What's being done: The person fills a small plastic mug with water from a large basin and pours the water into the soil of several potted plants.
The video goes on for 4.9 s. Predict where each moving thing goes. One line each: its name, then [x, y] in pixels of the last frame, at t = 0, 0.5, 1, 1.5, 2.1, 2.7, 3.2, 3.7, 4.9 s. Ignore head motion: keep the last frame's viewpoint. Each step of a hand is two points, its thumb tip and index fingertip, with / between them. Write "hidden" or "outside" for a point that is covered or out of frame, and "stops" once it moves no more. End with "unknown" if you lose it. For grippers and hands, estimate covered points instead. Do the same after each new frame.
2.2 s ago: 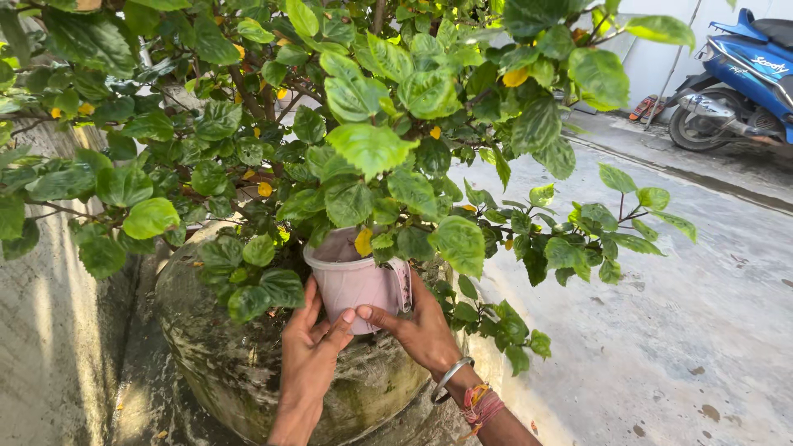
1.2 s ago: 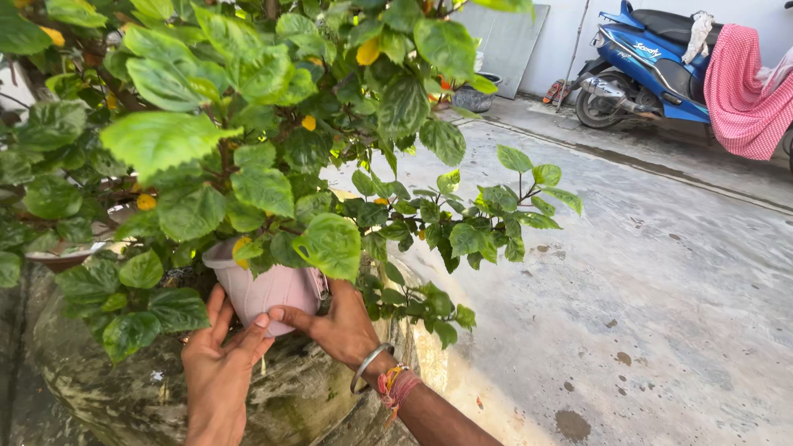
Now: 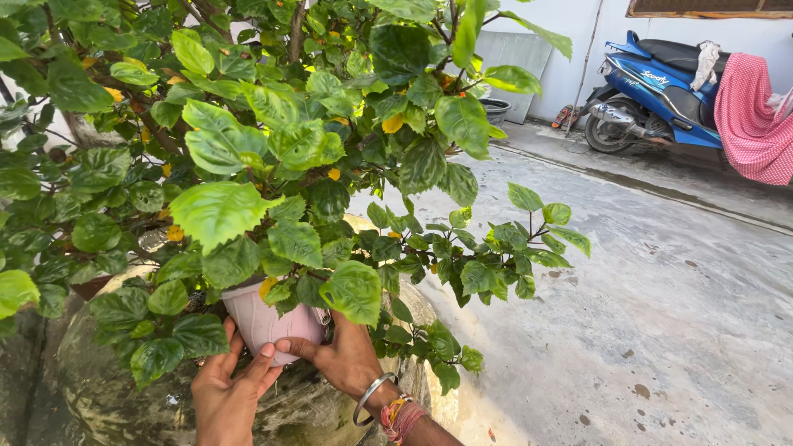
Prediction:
pale pink plastic mug: [275, 316] [263, 317] [264, 315] [264, 314] [289, 307] [341, 296] [355, 292] [367, 287] [368, 280]
left hand: [265, 348]/[241, 327] [258, 351]/[245, 345] [258, 349]/[243, 340] [260, 350]/[245, 337] [289, 350]/[253, 321] [346, 347]/[309, 309] [362, 337]/[324, 300] [375, 331]/[340, 291] [380, 343]/[346, 309]
right hand: [277, 347]/[309, 289] [264, 351]/[304, 304] [266, 347]/[302, 306] [267, 346]/[302, 302] [290, 338]/[328, 293] [337, 321]/[368, 273] [350, 308]/[372, 272] [364, 303]/[379, 273] [357, 309]/[378, 275]

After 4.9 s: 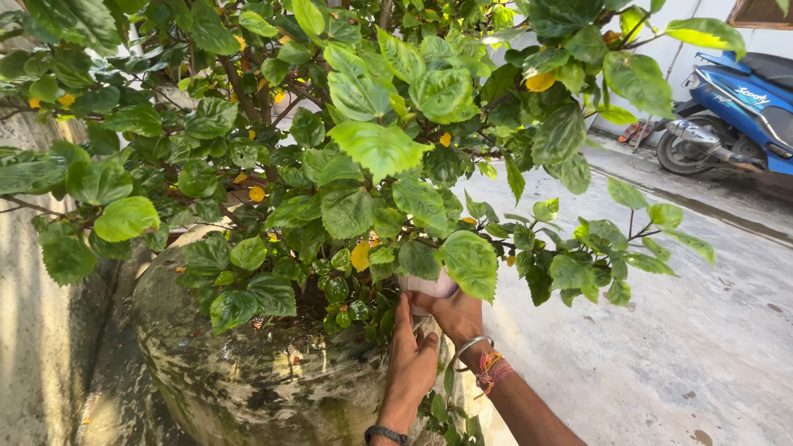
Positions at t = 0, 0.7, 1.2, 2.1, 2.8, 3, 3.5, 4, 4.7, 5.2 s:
pale pink plastic mug: [426, 269] [399, 258] [387, 254] [386, 262] [371, 264] [371, 264] [377, 266] [381, 265] stops
left hand: [432, 334]/[401, 294] [423, 351]/[394, 299] [416, 338]/[389, 290] [400, 339]/[365, 295] [391, 349]/[360, 307] [391, 352]/[360, 309] [393, 354]/[362, 308] [404, 354]/[375, 306] stops
right hand: [412, 297]/[436, 266] [392, 272]/[404, 260] [385, 272]/[402, 260] [366, 288]/[405, 259] [352, 296]/[406, 249] [351, 295]/[405, 249] [355, 297]/[407, 262] [364, 300]/[418, 270] [372, 295]/[426, 271] [368, 298]/[421, 263]

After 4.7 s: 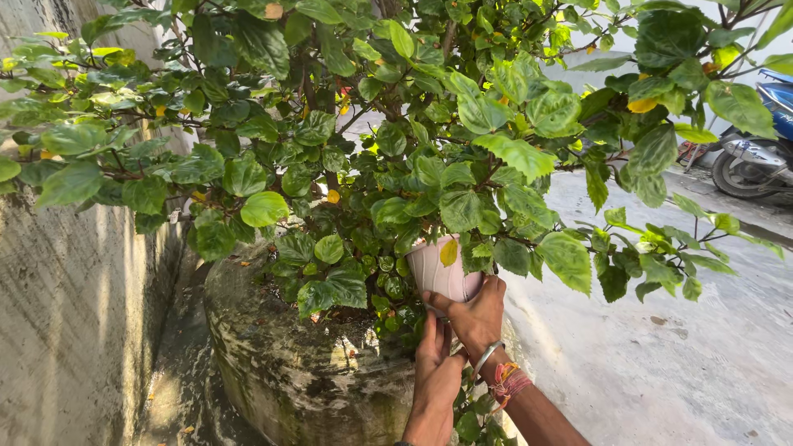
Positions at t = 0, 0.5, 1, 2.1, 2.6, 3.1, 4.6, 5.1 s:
pale pink plastic mug: [445, 269] [439, 269] [437, 266] [442, 276] [417, 283] [588, 290] hidden hidden
left hand: [463, 355]/[431, 308] [460, 355]/[427, 311] [448, 357]/[418, 308] [447, 328]/[415, 304] [417, 337]/[396, 309] [563, 360]/[536, 298] outside unknown
right hand: [427, 297]/[477, 278] [423, 300]/[473, 270] [419, 290]/[458, 271] [451, 292]/[475, 259] [453, 295]/[457, 284] [654, 307]/[643, 295] unknown

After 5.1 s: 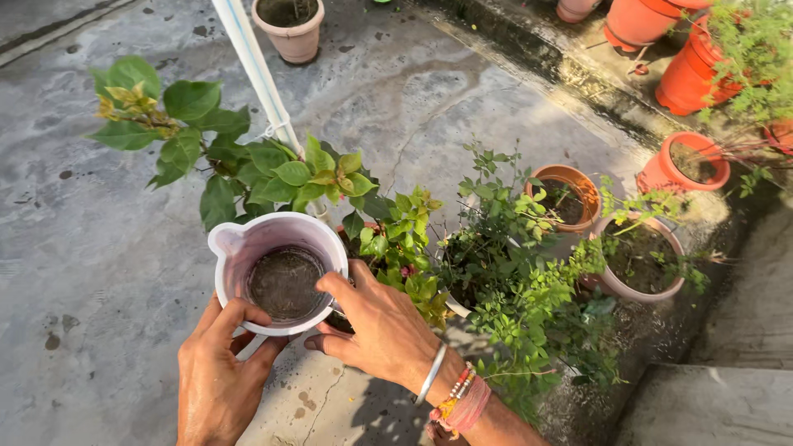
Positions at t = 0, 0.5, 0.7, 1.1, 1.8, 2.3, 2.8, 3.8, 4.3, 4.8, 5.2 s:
pale pink plastic mug: [281, 274] [421, 299] [461, 326] [429, 326] [393, 302] [390, 294] [379, 273] [422, 285] [413, 292] [425, 286] [417, 296]
left hand: [286, 337]/[271, 324] [392, 341]/[383, 303] [391, 358]/[381, 334] [377, 339]/[375, 332] [346, 307]/[349, 301] [348, 303]/[350, 295] [335, 288]/[340, 275] [370, 296]/[373, 293] [375, 313]/[377, 310] [368, 298]/[369, 292] [370, 316]/[370, 309]
right hand: [320, 344]/[327, 290] [444, 349]/[451, 327] [469, 370]/[479, 349] [441, 365]/[448, 345] [398, 329]/[404, 307] [411, 317]/[404, 297] [391, 304]/[392, 280] [445, 297]/[438, 290] [434, 305]/[431, 297] [448, 309]/[438, 296] [435, 310]/[431, 304]

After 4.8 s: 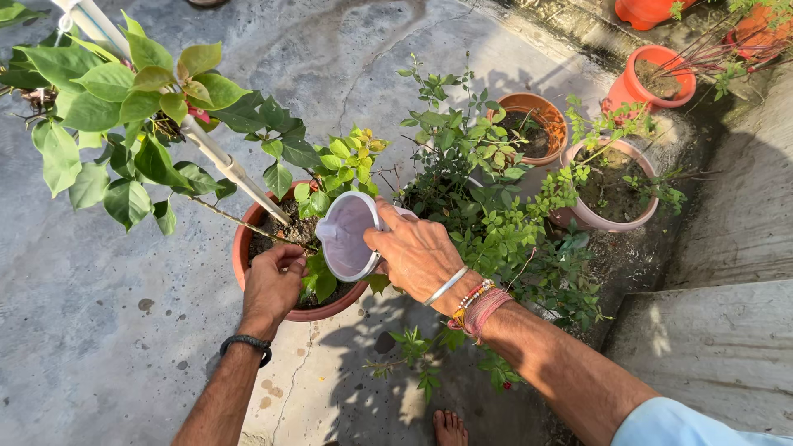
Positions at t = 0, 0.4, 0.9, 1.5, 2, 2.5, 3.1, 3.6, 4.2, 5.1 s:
pale pink plastic mug: [361, 235] [353, 249] [329, 242] [355, 248] [390, 213] [525, 175] [658, 232] [637, 221] [564, 196] [529, 171]
left hand: [300, 262]/[302, 254] [307, 283]/[308, 276] [281, 267]/[284, 265] [319, 280]/[319, 273] [337, 229]/[340, 220] [441, 198]/[436, 171] [529, 228]/[526, 218] [517, 260]/[534, 239] [492, 288]/[484, 273] [452, 188]/[451, 176]
right hand: [394, 259]/[379, 245] [378, 264]/[372, 256] [369, 264]/[348, 250] [384, 269]/[372, 258] [399, 252]/[414, 232] [520, 227]/[544, 211] [653, 277]/[674, 262] [638, 267]/[656, 250] [561, 231]/[568, 210] [528, 200]/[529, 183]

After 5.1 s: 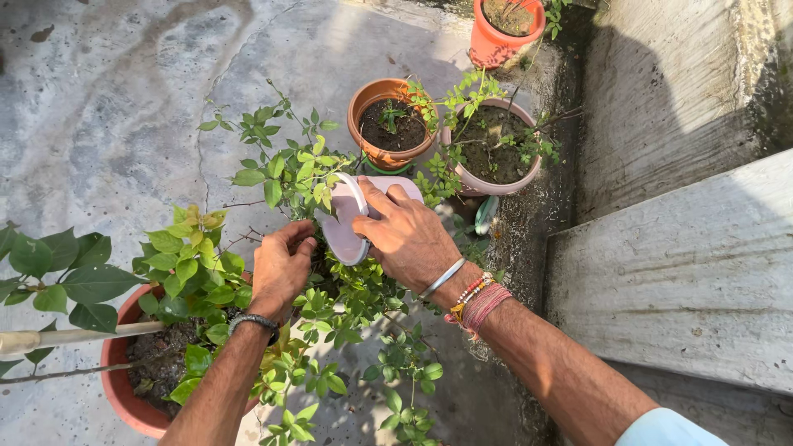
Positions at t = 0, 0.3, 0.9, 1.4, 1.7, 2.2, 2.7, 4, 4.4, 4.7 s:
pale pink plastic mug: [364, 217] [355, 206] [387, 230] [404, 250] [382, 250] [352, 229] [392, 223] [320, 224] [315, 202] [321, 198]
left hand: [310, 241]/[308, 224] [304, 240]/[304, 226] [326, 255]/[327, 239] [343, 271]/[343, 255] [320, 277]/[323, 263] [297, 277]/[302, 265] [328, 273]/[330, 260] [292, 283]/[291, 261] [278, 269]/[278, 246] [281, 262]/[285, 240]
right hand: [377, 248]/[368, 233] [368, 239]/[356, 225] [400, 270]/[391, 250] [419, 284]/[402, 268] [396, 282]/[382, 271] [372, 259]/[358, 250] [405, 256]/[393, 246] [332, 257]/[328, 251] [324, 238]/[322, 231] [329, 237]/[325, 230]

